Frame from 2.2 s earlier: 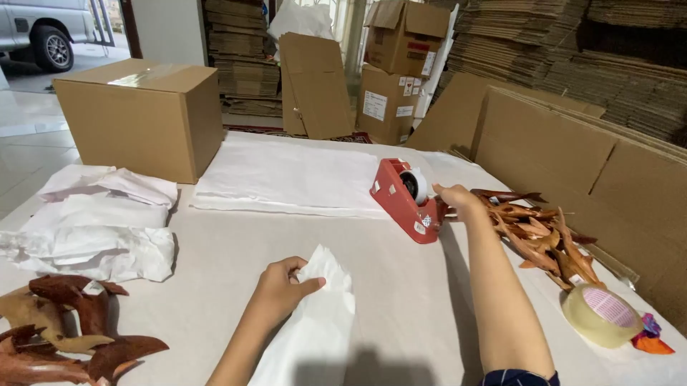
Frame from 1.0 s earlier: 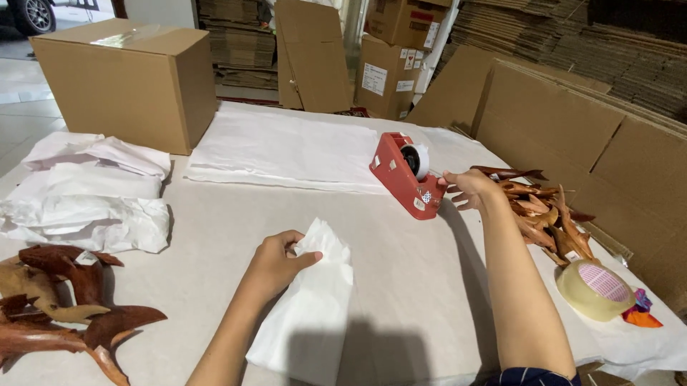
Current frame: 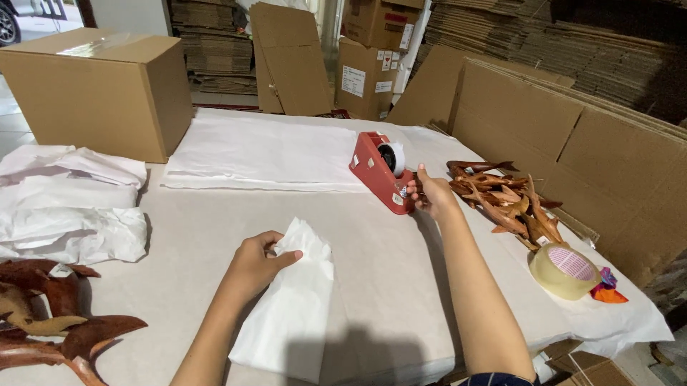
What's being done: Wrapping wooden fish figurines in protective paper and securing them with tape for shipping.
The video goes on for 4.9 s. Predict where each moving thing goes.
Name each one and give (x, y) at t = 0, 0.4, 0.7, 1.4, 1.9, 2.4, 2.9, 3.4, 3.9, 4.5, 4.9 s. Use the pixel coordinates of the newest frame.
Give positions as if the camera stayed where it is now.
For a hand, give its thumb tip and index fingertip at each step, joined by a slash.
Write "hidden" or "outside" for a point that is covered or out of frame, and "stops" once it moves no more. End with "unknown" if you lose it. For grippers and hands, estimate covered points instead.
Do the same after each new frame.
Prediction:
strip of clear tape: hidden (413, 175) (413, 175) (412, 190) (383, 177) (311, 219) (308, 218) (309, 218) (304, 231) hidden hidden
left hand: (294, 259)/(289, 252) (295, 259)/(289, 252) (294, 260)/(289, 253) (295, 259)/(289, 252) (298, 256)/(283, 224) (296, 250)/(306, 218) (297, 253)/(307, 219) (295, 254)/(301, 215) (293, 249)/(296, 226) (282, 224)/(290, 226) (275, 238)/(281, 226)
right hand: (419, 163)/(408, 183) (421, 173)/(410, 185) (421, 172)/(411, 185) (418, 178)/(418, 185) (411, 166)/(369, 174) (326, 202)/(300, 231) (304, 217)/(304, 218) (309, 220)/(313, 218) (303, 263)/(308, 200) (307, 275)/(323, 222) (310, 258)/(322, 214)

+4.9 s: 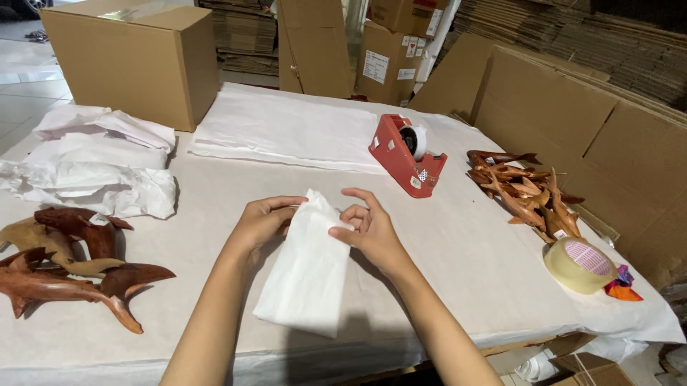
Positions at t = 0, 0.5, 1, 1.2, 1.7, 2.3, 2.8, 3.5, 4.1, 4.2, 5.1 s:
white paper-wrapped parcel: (306, 266) (331, 260) (330, 259) (331, 258) (330, 258) (310, 270) (306, 271) stops
left hand: (297, 214)/(303, 203) (303, 228)/(302, 204) (300, 227)/(303, 197) (300, 226)/(307, 202) (311, 223)/(307, 207) (313, 233)/(313, 216) (311, 228)/(310, 214) (316, 229)/(314, 215) (315, 231)/(313, 217) (313, 231)/(312, 217) (312, 221)/(310, 215)
right hand: (330, 235)/(344, 194) (333, 220)/(347, 198) (335, 216)/(351, 195) (328, 222)/(345, 199) (325, 224)/(346, 202) (325, 243)/(346, 192) (330, 225)/(328, 224) (323, 234)/(328, 229) (320, 238)/(327, 232) (319, 238)/(342, 229) (314, 227)/(329, 205)

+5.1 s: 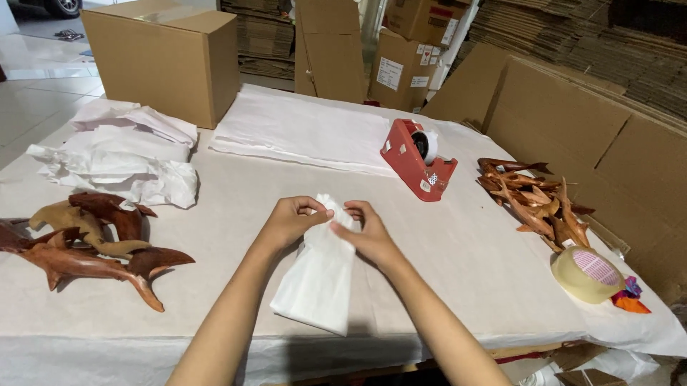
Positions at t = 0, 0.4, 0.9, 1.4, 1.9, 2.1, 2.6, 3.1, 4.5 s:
white paper-wrapped parcel: (319, 268) (324, 240) (318, 225) (355, 199) (300, 182) (218, 138) (135, 144) stops
red tape dispenser: (416, 160) (416, 160) (416, 160) (416, 160) (416, 160) (416, 160) (416, 160) (416, 160) (427, 170)
left hand: (329, 220)/(327, 214) (307, 191)/(303, 191) (279, 185)/(272, 184) (308, 187)/(288, 189) (279, 169)/(265, 176) (196, 127)/(190, 129) (113, 140)/(55, 138) (108, 158)/(33, 103) (324, 179)/(326, 175)
right hand: (330, 225)/(346, 205) (352, 223)/(350, 191) (311, 281)/(314, 212) (418, 191)/(383, 190) (372, 203)/(350, 206) (366, 216)/(351, 217) (368, 229)/(354, 226) (365, 230)/(353, 228) (430, 188)/(447, 187)

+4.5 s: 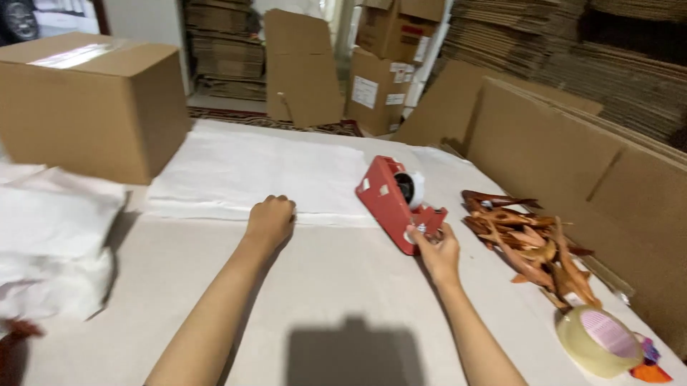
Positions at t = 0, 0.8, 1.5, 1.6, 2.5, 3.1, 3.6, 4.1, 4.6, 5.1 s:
white wrapping paper sheet: (268, 177) (291, 175) (298, 197) (295, 259) (271, 322) (264, 341) stops
reddish-brown wooden shark with forked tail: outside outside outside outside outside outside outside outside (316, 273) (296, 292)
left hand: (287, 219)/(290, 214) (280, 159)/(278, 160) (353, 234)/(358, 241) (337, 313)/(340, 314) (235, 363)/(234, 317) outside outside (207, 373)/(236, 340) (259, 288)/(259, 238) (246, 273)/(252, 269)
right hand: (403, 225)/(422, 221) (415, 218)/(429, 220) (438, 221)/(434, 215) (464, 219)/(448, 212) (393, 307)/(389, 277) (388, 305)/(382, 276) (387, 302)/(381, 274) (377, 279)/(368, 250) (356, 241)/(356, 234) (327, 287)/(329, 268)

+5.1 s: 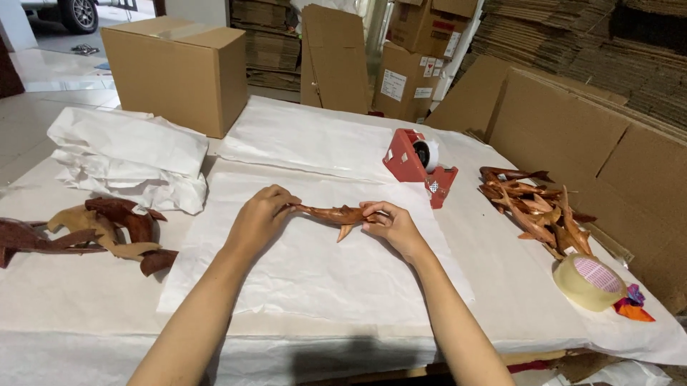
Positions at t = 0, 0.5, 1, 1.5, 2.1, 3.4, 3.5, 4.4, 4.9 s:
reddish-brown wooden shark with forked tail: (339, 217) (335, 224) (335, 231) (333, 230) (331, 227) (17, 270) (17, 272) outside (20, 277)
left hand: (295, 208)/(299, 206) (289, 207)/(297, 197) (300, 213)/(302, 201) (293, 213)/(288, 214) (316, 235)/(312, 220) (25, 317)/(47, 265) (28, 288)/(4, 249) outside (15, 261)/outside
right hand: (360, 229)/(362, 214) (362, 229)/(364, 217) (362, 237)/(364, 229) (360, 233)/(357, 225) (363, 222)/(359, 209) (365, 229)/(359, 227) stops

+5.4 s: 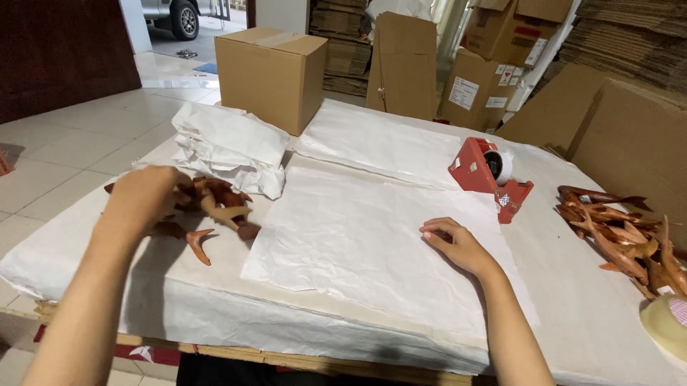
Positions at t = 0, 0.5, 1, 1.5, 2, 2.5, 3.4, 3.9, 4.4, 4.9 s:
white wrapping paper sheet: (379, 241) (379, 241) (379, 241) (379, 241) (379, 241) (379, 241) (372, 254) (385, 235) (383, 234) (388, 238)
dark brown wooden shark: (156, 194) (139, 176) (295, 153) (405, 213) (396, 226) (401, 227) (397, 235) hidden hidden hidden
left hand: (162, 199)/(180, 192) (163, 165)/(170, 159) (260, 159)/(276, 134) (359, 209)/(362, 198) (354, 208)/(358, 203) (362, 212)/(364, 207) (301, 329)/(320, 275) (298, 216)/(303, 218) (313, 197)/(300, 197) (310, 193)/(310, 182)
right hand: (425, 234)/(419, 233) (425, 235)/(419, 234) (439, 214)/(433, 203) (439, 219)/(437, 208) (433, 223)/(426, 220) (447, 214)/(437, 212) (486, 362)/(483, 316) (527, 253)/(524, 257) (482, 251)/(483, 254) (495, 261)/(500, 255)

